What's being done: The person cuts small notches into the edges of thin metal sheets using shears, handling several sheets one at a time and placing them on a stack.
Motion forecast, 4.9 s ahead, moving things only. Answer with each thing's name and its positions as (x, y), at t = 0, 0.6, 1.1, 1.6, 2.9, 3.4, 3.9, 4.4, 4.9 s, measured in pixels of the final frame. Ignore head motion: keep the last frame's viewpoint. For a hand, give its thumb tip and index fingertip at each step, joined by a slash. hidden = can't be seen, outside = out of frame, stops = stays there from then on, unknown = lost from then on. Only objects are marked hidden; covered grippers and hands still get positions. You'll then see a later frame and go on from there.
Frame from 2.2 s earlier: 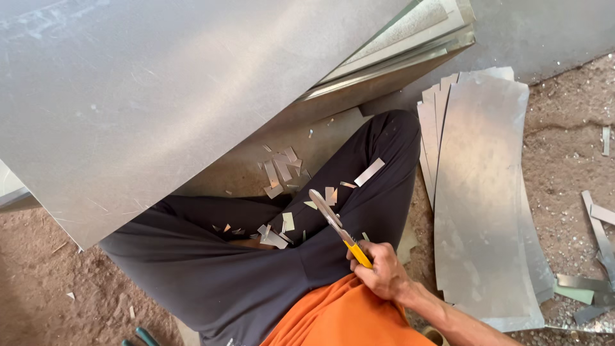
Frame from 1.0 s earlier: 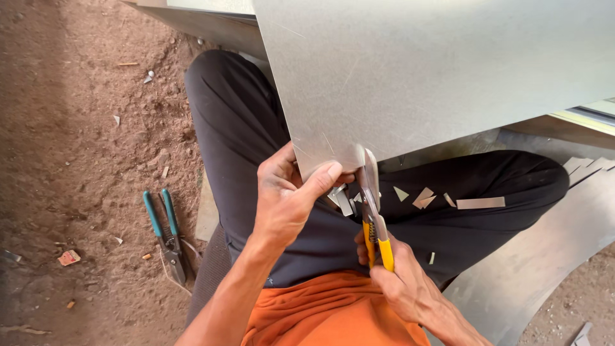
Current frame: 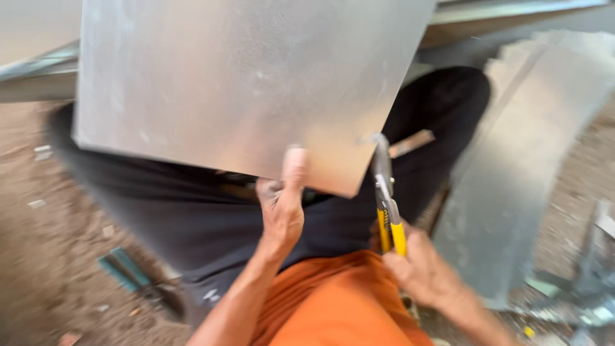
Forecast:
yellow-handled tin snips: (386, 197) (424, 210) (426, 211) (425, 206) (386, 227) (418, 214) (336, 209) (293, 196) (299, 187)
curved thin metal sheet: (250, 82) (317, 92) (327, 103) (317, 100) (247, 90) (199, 92) (169, 96) (155, 95) (172, 100)
left hand: (302, 155)/(305, 187) (407, 168)/(404, 158) (415, 175)/(411, 167) (412, 182)/(410, 178) (336, 196)/(333, 191) (268, 216)/(290, 187) (180, 223)/(174, 185) (184, 218)/(165, 176) (187, 219)/(170, 181)
right hand: (390, 265)/(380, 252) (418, 265)/(401, 219) (413, 262)/(406, 252) (407, 244)/(403, 241) (403, 269)/(400, 263) (411, 261)/(403, 253) (368, 258)/(351, 241) (327, 250)/(292, 203) (334, 221)/(328, 215)

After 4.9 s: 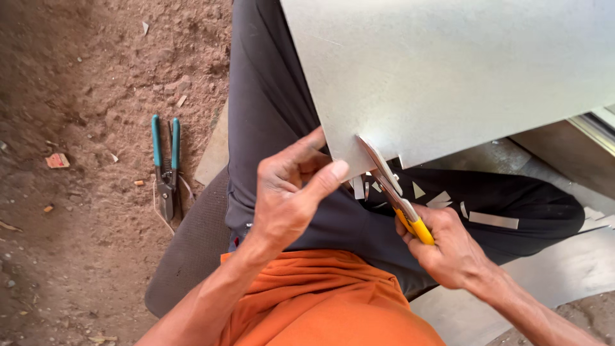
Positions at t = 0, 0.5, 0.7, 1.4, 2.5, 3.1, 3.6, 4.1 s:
yellow-handled tin snips: (394, 192) (422, 218) (424, 212) (416, 234) (464, 264) (446, 264) (446, 255) (424, 267)
curved thin metal sheet: (432, 67) (477, 83) (466, 85) (472, 71) (494, 110) (474, 113) (459, 110) (528, 151)
left hand: (343, 168)/(338, 124) (422, 176)/(419, 134) (424, 173)/(421, 141) (439, 179)/(439, 153) (498, 226)/(497, 229) (482, 228)/(478, 218) (468, 221)/(464, 212) (394, 183)/(394, 165)
right hand: (414, 239)/(407, 230) (415, 283)/(403, 226) (418, 272)/(406, 214) (409, 281)/(404, 274) (437, 309)/(427, 268) (422, 296)/(413, 288) (424, 296)/(419, 289) (424, 315)/(410, 283)

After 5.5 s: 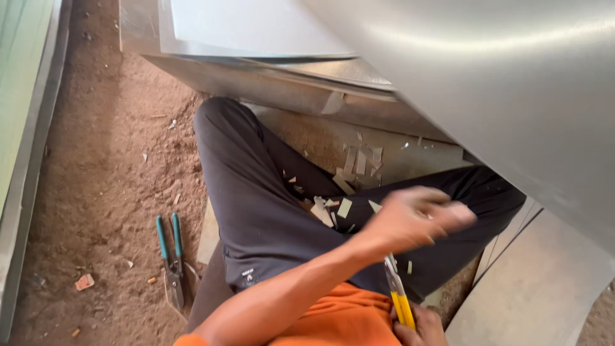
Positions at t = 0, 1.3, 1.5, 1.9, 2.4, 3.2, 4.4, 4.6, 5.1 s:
yellow-handled tin snips: (396, 286) (542, 244) (561, 230) (414, 250) (386, 231) (412, 238) (416, 238) (412, 225) (409, 232)
curved thin metal sheet: (500, 77) (425, 93) (416, 71) (408, 64) (377, 69) (411, 70) (451, 119) (442, 116) (440, 127)
left hand: (461, 215)/(445, 199) (305, 158)/(314, 163) (304, 159)/(313, 163) (322, 166)/(321, 164) (300, 184)/(301, 170) (309, 133)/(302, 146) (374, 172)/(379, 173) (368, 167)/(374, 168) (375, 117)/(356, 145)
right hand: (404, 328)/(400, 318) (495, 276)/(477, 264) (514, 295)/(496, 277) (431, 299)/(420, 279) (414, 262)/(395, 240) (438, 273)/(439, 265) (429, 290)/(415, 269) (426, 272)/(413, 255) (425, 269)/(426, 269)

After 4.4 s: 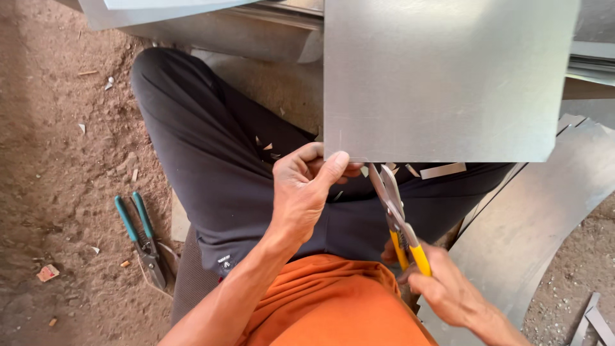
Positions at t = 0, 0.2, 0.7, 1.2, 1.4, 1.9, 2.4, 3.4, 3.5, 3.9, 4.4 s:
yellow-handled tin snips: (397, 216) (392, 203) (389, 210) (430, 241) (435, 229) (441, 231) (393, 282) (358, 219) (357, 214) (362, 240) (404, 244)
curved thin metal sheet: (442, 77) (431, 73) (427, 90) (370, 62) (393, 72) (397, 93) (387, 96) (367, 76) (367, 77) (371, 79) (398, 79)
left hand: (343, 156)/(350, 154) (334, 151)/(343, 149) (339, 80)/(318, 119) (433, 161)/(426, 162) (464, 172)/(458, 169) (469, 180)/(465, 174) (404, 173)/(398, 171) (315, 169)/(309, 126) (317, 171)/(311, 127) (337, 172)/(332, 174) (338, 154)/(345, 142)
right hand: (412, 275)/(397, 250) (410, 260)/(394, 237) (408, 252)/(409, 251) (406, 290)/(396, 270) (411, 276)/(401, 257) (417, 271)/(409, 265) (399, 327)/(389, 312) (365, 267)/(357, 243) (361, 264)/(357, 248) (360, 268)/(361, 256) (385, 287)/(379, 281)

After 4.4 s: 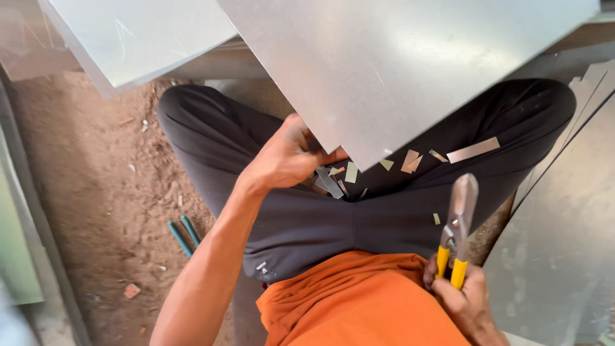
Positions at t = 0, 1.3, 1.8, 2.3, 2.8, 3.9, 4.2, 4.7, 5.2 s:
yellow-handled tin snips: (455, 233) (484, 215) (449, 193) (435, 197) (424, 202) (440, 224) (436, 217) (441, 207) (432, 208)
curved thin metal sheet: (394, 62) (352, 75) (288, 14) outside outside outside outside (613, 186) (613, 186)
curved thin metal sheet: (139, 34) (139, 34) (139, 34) (139, 34) (139, 34) (139, 34) (139, 34) outside outside
left hand: (346, 153)/(354, 139) (505, 172)/(500, 161) (461, 151)/(461, 143) (434, 209)/(408, 160) (469, 207)/(471, 167) outside/(518, 305) outside/(574, 329) (148, 131)/(121, 126) (72, 112)/(82, 111)
right hand: (438, 281)/(431, 276) (458, 259)/(449, 240) (456, 231)/(472, 207) (357, 186)/(356, 168) (414, 221)/(405, 212) (433, 274)/(435, 267) (426, 262)/(417, 254) (436, 245)/(426, 238) (430, 247)/(420, 240)

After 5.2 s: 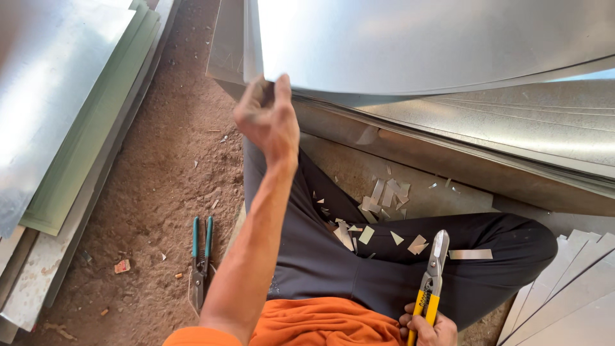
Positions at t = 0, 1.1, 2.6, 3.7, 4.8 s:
yellow-handled tin snips: (430, 284) (374, 197) (449, 264) (459, 264) (415, 275)
curved thin metal sheet: (423, 43) (326, 59) (425, 128) (408, 126) (364, 85)
left hand: (280, 76)/(280, 79) (324, 152)/(328, 137) (451, 208)/(449, 212) (450, 227)/(449, 227) (355, 192)/(351, 191)
right hand: (418, 318)/(410, 310) (377, 241)/(364, 230) (429, 297)/(424, 267) (437, 283)/(433, 280) (436, 303)/(437, 288)

